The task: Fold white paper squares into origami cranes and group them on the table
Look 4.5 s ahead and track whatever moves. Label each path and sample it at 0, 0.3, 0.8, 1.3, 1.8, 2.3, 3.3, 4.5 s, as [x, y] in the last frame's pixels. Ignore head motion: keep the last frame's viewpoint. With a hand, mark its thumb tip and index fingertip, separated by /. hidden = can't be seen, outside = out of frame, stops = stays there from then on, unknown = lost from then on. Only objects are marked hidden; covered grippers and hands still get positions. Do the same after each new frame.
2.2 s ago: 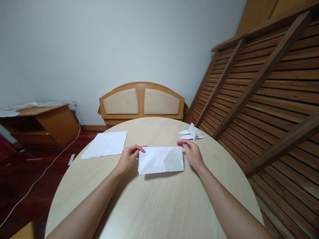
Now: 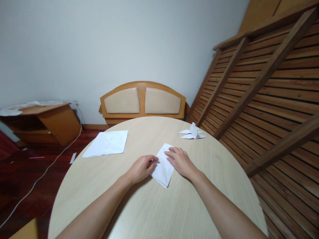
white creased paper square: [164, 166] [164, 164] [165, 169] [159, 157] [159, 153] [160, 154] [161, 156] [157, 164]
left hand: [156, 163]/[160, 161] [151, 161]/[159, 161] [152, 171]/[162, 168] [148, 167]/[157, 158] [153, 159]/[153, 163] [152, 159]/[150, 144] [154, 162]/[156, 157] [153, 156]/[153, 150]
right hand: [168, 158]/[164, 153] [165, 157]/[161, 156] [165, 157]/[159, 159] [162, 176]/[158, 161] [164, 170]/[160, 154] [167, 157]/[168, 143] [169, 160]/[165, 152] [163, 157]/[158, 158]

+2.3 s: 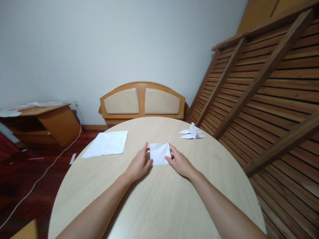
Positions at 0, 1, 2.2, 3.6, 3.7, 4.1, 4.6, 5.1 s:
white creased paper square: [159, 154] [160, 156] [157, 163] [164, 176] [165, 176] [171, 180] [174, 184] [171, 176]
left hand: [152, 159]/[150, 144] [154, 162]/[156, 157] [153, 156]/[153, 150] [149, 151]/[152, 152] [149, 152]/[152, 152] [153, 155]/[154, 150] [157, 161]/[158, 164] [150, 153]/[150, 158]
right hand: [166, 157]/[167, 143] [168, 160]/[164, 152] [162, 157]/[158, 158] [165, 165]/[160, 157] [164, 163]/[159, 155] [162, 160]/[161, 159] [160, 162]/[160, 165] [166, 157]/[163, 157]

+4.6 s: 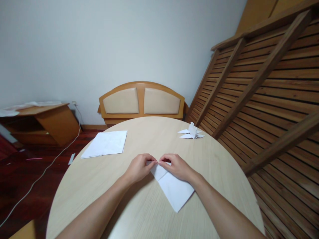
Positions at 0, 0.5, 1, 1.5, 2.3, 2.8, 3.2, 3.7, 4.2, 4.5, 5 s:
white creased paper square: [173, 185] [170, 176] [168, 166] [168, 171] [161, 153] [162, 157] [165, 157] [161, 157] [161, 159] [159, 158] [158, 159]
left hand: [156, 161]/[157, 164] [149, 154]/[149, 159] [146, 150]/[147, 154] [152, 156]/[152, 153] [147, 156]/[150, 156] [153, 164]/[156, 161] [154, 164]/[154, 153] [154, 161]/[152, 150] [153, 161]/[148, 151] stops
right hand: [159, 162]/[158, 165] [165, 157]/[162, 157] [169, 150]/[167, 147] [165, 154]/[163, 151] [168, 156]/[167, 154] [159, 175]/[154, 162] [155, 166]/[153, 156] [157, 165]/[154, 154] [166, 166]/[169, 152] [160, 175]/[158, 157] [155, 173]/[156, 156]

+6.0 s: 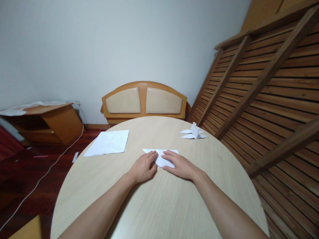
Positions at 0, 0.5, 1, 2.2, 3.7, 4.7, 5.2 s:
left hand: [155, 165]/[158, 154] [159, 163]/[162, 161] [158, 163]/[157, 165] [156, 165]/[158, 154] [157, 164]/[154, 151] [155, 161]/[152, 150] [158, 165]/[155, 152]
right hand: [163, 168]/[160, 157] [161, 164]/[158, 160] [168, 163]/[163, 162] [158, 169]/[155, 155] [159, 164]/[159, 152] [161, 162]/[166, 150] [157, 168]/[153, 156]

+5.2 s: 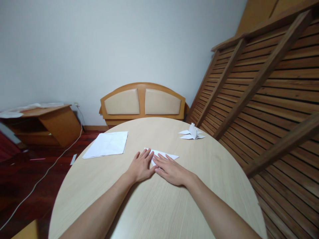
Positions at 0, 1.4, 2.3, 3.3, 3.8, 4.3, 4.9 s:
white creased paper square: [158, 156] [157, 162] [160, 159] [160, 158] [160, 155] [164, 159] [167, 165]
left hand: [157, 166]/[154, 153] [161, 174]/[160, 154] [155, 163]/[159, 161] [153, 161]/[159, 157] [149, 158]/[156, 148] [150, 157]/[160, 149] [152, 158]/[164, 152]
right hand: [156, 169]/[152, 157] [166, 167]/[158, 166] [166, 162]/[163, 159] [162, 163]/[160, 157] [170, 158]/[161, 150] [169, 146]/[166, 145] [170, 147]/[165, 147]

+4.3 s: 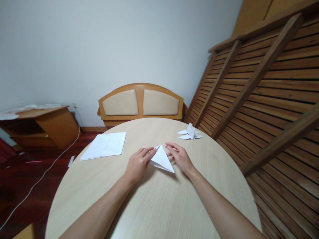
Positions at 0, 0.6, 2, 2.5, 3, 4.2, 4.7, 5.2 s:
white creased paper square: [161, 159] [165, 165] [152, 152] [152, 153] [152, 152] [159, 162] [160, 164] [166, 166]
left hand: [148, 157]/[157, 150] [150, 159]/[161, 152] [149, 153]/[154, 153] [151, 153]/[154, 152] [150, 152]/[154, 150] [159, 165]/[155, 149] [158, 164]/[157, 150] [158, 176]/[163, 156]
right hand: [167, 147]/[164, 145] [168, 148]/[162, 148] [165, 147]/[164, 149] [164, 150]/[161, 149] [154, 162]/[162, 140] [162, 159]/[163, 142] [164, 158]/[161, 145] [168, 151]/[164, 148]

